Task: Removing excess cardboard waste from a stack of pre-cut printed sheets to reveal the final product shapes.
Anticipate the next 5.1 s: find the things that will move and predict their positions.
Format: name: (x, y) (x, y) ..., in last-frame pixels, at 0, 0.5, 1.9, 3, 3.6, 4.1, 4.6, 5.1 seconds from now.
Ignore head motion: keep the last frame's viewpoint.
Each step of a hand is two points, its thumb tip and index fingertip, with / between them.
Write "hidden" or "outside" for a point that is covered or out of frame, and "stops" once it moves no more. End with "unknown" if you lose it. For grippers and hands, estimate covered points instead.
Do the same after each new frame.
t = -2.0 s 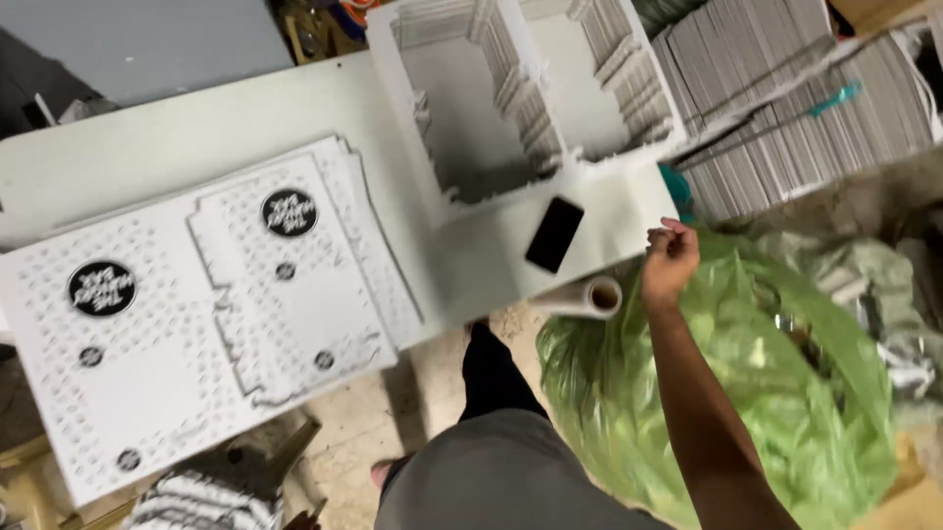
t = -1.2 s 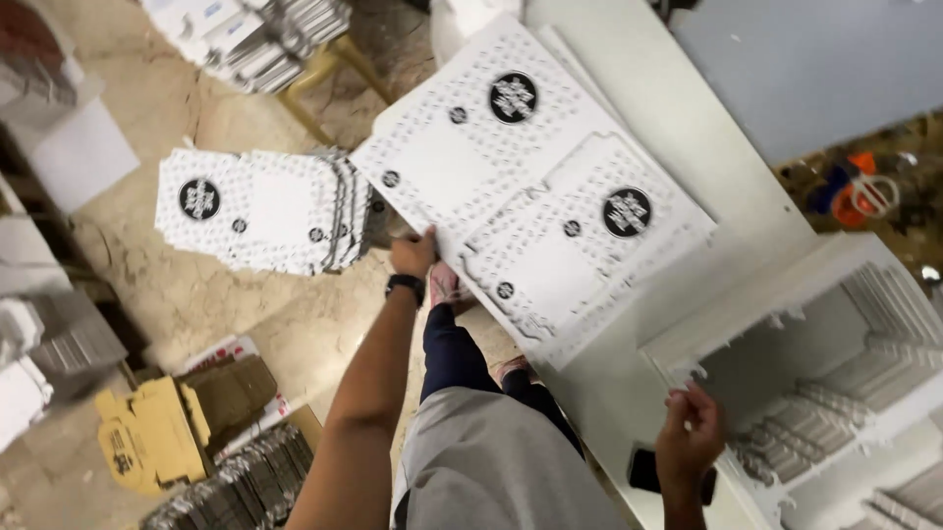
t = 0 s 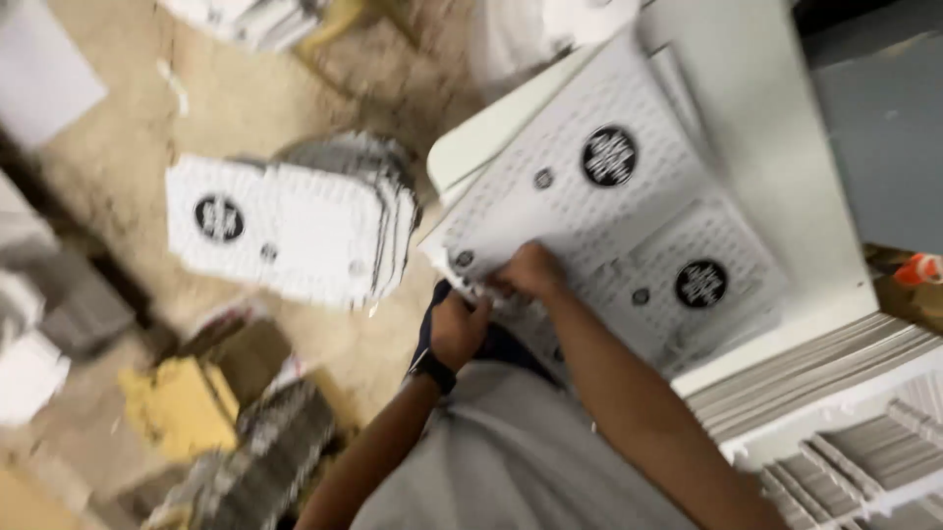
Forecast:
stack of printed Hungry Bar box blanks: (553, 206) (561, 205) (571, 205) (562, 208) (566, 205) (567, 208) (570, 208) (592, 224)
thick white cardboard waste frame: (611, 243) (619, 241) (642, 253) (621, 254) (631, 252) (631, 258) (654, 267) (654, 288)
left hand: (487, 298)/(474, 311) (472, 216)/(456, 199) (478, 224)/(448, 222) (458, 271)/(445, 271) (449, 233)/(426, 244) (452, 246)/(432, 256) (465, 251)/(437, 259) (530, 310)/(589, 279)
right hand: (490, 285)/(507, 293) (519, 233)/(518, 260) (471, 226)/(479, 256) (454, 238)/(472, 274) (453, 234)/(476, 266) (474, 255)/(471, 269) (448, 261)/(454, 270) (542, 346)/(506, 345)

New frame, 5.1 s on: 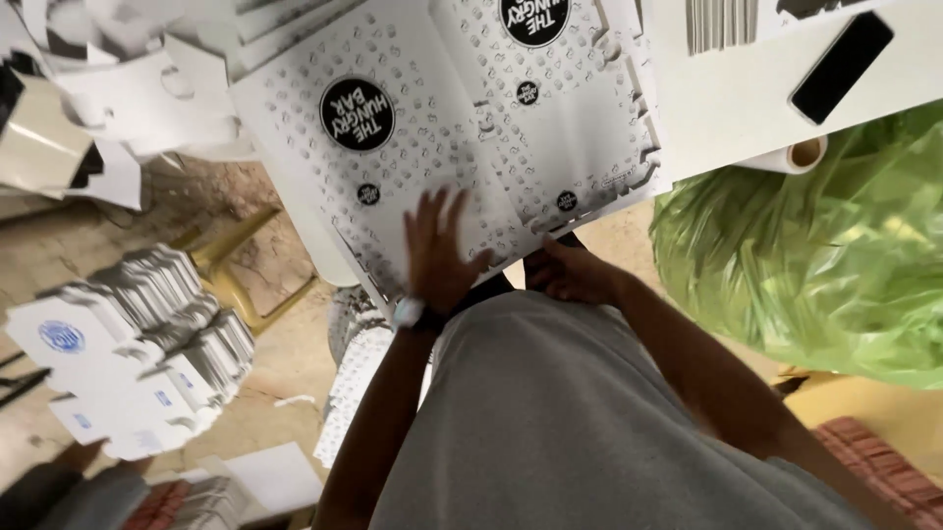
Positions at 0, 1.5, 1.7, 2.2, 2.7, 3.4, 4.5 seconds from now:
stack of printed Hungry Bar box blanks: (395, 184) (421, 156) (417, 164) (399, 189) (372, 202) (384, 225) (370, 200)
left hand: (485, 254)/(461, 192) (513, 250)/(494, 155) (507, 245)/(495, 158) (493, 225)/(485, 165) (308, 169)/(270, 167) (333, 176)/(330, 192) (309, 154)/(317, 196)
right hand: (542, 236)/(530, 270) (519, 228)/(519, 276) (515, 235)/(518, 273) (516, 229)/(530, 224) (524, 245)/(545, 270) (351, 202)/(383, 200) (317, 183)/(352, 201)

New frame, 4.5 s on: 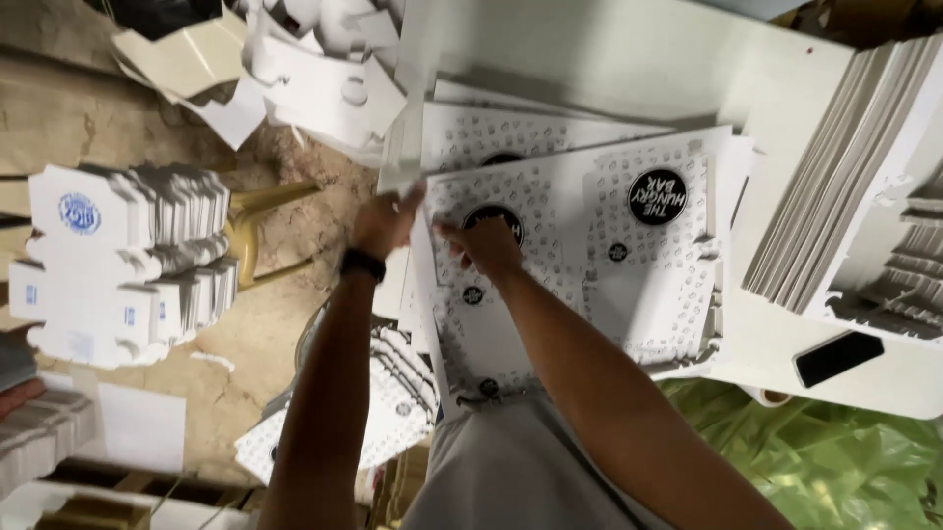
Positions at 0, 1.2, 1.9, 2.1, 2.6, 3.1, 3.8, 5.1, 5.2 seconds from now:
stack of printed Hungry Bar box blanks: (498, 291) (475, 290) (500, 293) (520, 308) (505, 299) (503, 300) (505, 308) (500, 294) (500, 294)
thick white cardboard waste frame: (578, 265) (550, 271) (565, 274) (586, 281) (572, 271) (577, 281) (593, 284) (589, 280) (584, 276)
left hand: (436, 204)/(412, 232) (412, 228)/(431, 275) (492, 249)/(473, 258) (492, 269)/(478, 246) (551, 230)/(483, 192) (547, 229)/(474, 196) (571, 292)/(519, 216) (464, 321)/(458, 271) (457, 311)/(458, 265)
right hand: (433, 233)/(448, 259) (440, 298)/(465, 312) (474, 322)/(481, 295) (543, 245)/(555, 244) (566, 216)/(575, 209) (569, 217)/(580, 212) (584, 211)/(558, 249) (614, 185)/(577, 219) (609, 188)/(584, 208)

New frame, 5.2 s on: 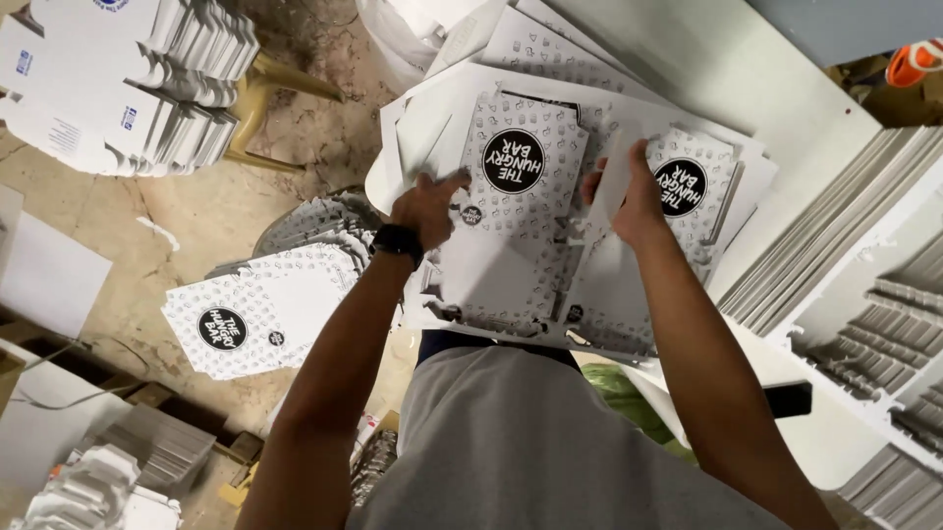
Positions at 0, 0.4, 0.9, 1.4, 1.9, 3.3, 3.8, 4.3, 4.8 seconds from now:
thick white cardboard waste frame: (586, 228) (583, 230) (604, 232) (642, 280) (682, 369) outside (939, 312) outside outside
left hand: (451, 227)/(469, 180) (474, 222)/(496, 185) (532, 260)/(565, 211) (529, 300)/(583, 253) (478, 412)/(536, 375) (840, 252)/(869, 225) (802, 239)/(831, 217) (869, 285)/outside (467, 227)/(441, 192)
right hand: (645, 143)/(611, 161) (585, 245)/(594, 224) (701, 275)/(709, 224) (755, 305)/(762, 268) (846, 432)/(887, 394) outside outside (751, 403)/(745, 419) (730, 382)/(753, 413)

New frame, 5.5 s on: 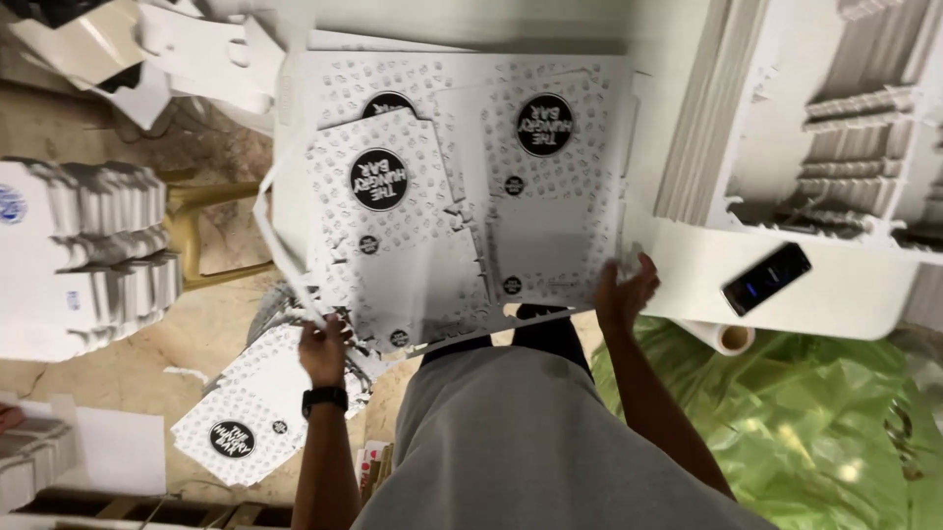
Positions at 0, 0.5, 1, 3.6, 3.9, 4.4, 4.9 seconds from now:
thin white cardboard waste frame: (471, 221) (478, 224) (489, 209) (801, 93) (804, 104) (815, 109) (793, 128)
left hand: (333, 314)/(330, 318) (355, 313)/(345, 308) (363, 269)/(362, 276) unknown
right hand: (605, 263)/(634, 256) (671, 264)/(671, 263) (632, 288)/(629, 280) outside outside outside outside

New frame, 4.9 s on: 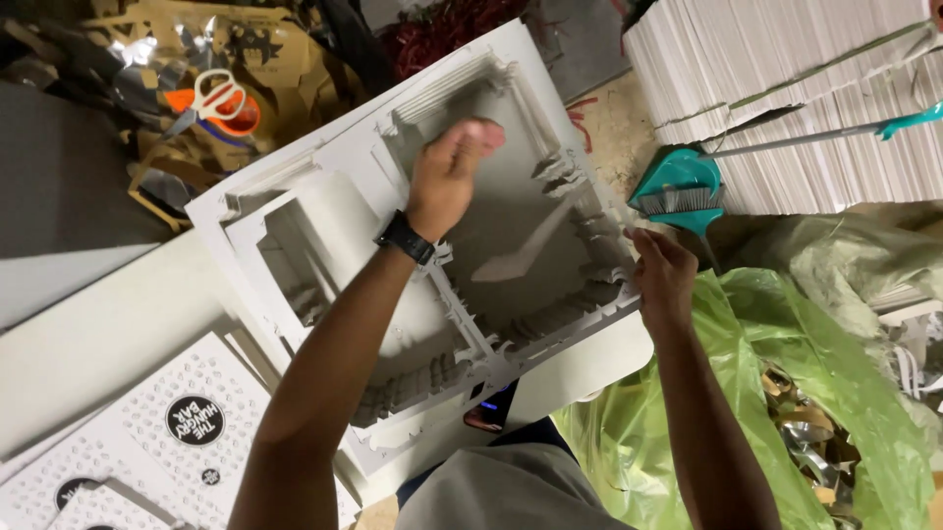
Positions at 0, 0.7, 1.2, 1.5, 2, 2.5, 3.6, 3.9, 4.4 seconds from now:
left hand: (480, 128)/(503, 125) (530, 269)/(527, 192) (499, 176)/(501, 178) (550, 90)/(557, 74) (577, 189)/(561, 136) (569, 189)/(570, 148) (447, 324)/(436, 305) (411, 449)/(389, 446) (318, 355)/(294, 321)
right hand: (637, 231)/(628, 232) (639, 229)/(628, 233) (640, 234)/(626, 240) (626, 232)/(619, 250) (626, 235)/(622, 236) (627, 245)/(629, 241) (629, 311)/(615, 266) stops

